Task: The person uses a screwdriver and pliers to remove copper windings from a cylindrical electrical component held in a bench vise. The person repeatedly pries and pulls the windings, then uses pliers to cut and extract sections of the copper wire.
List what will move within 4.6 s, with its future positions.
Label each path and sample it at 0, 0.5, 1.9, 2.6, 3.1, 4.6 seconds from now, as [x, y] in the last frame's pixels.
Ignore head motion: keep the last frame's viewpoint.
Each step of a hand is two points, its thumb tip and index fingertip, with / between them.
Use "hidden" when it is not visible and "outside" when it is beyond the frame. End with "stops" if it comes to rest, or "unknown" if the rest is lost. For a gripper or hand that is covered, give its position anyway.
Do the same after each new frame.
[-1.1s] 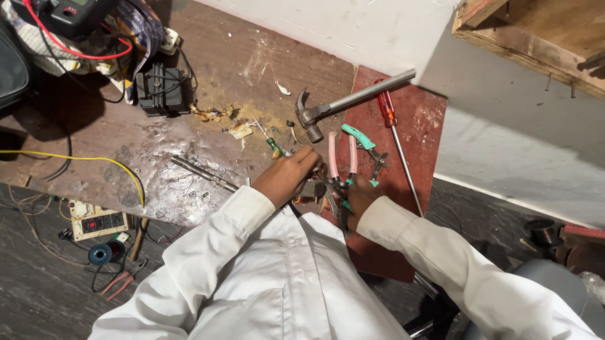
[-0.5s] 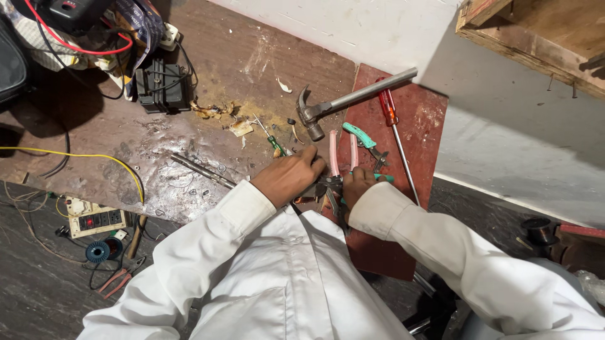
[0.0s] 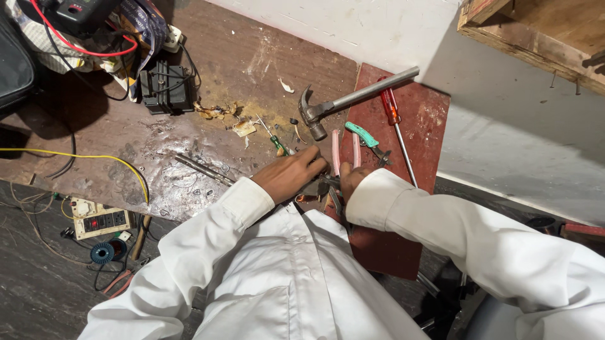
teal-handled cutting pliers: [342, 183] [345, 184] [345, 189] [354, 195] [349, 190] [358, 195]
right hand: [351, 205]/[353, 184] [336, 206]/[339, 178] [345, 209]/[344, 183] [354, 213]/[354, 194] [356, 206]/[355, 190] [361, 208]/[354, 190]

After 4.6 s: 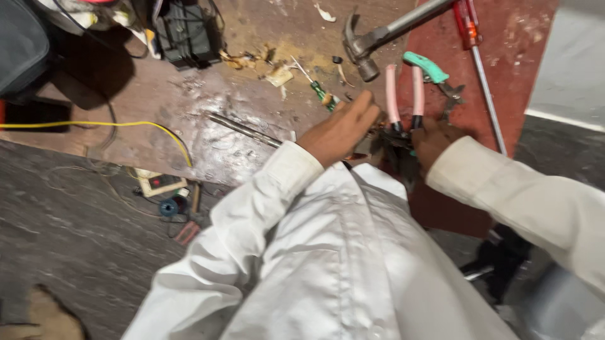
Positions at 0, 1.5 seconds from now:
teal-handled cutting pliers: [412, 144] [386, 110]
right hand: [416, 160]/[408, 139] [388, 144]/[375, 111]

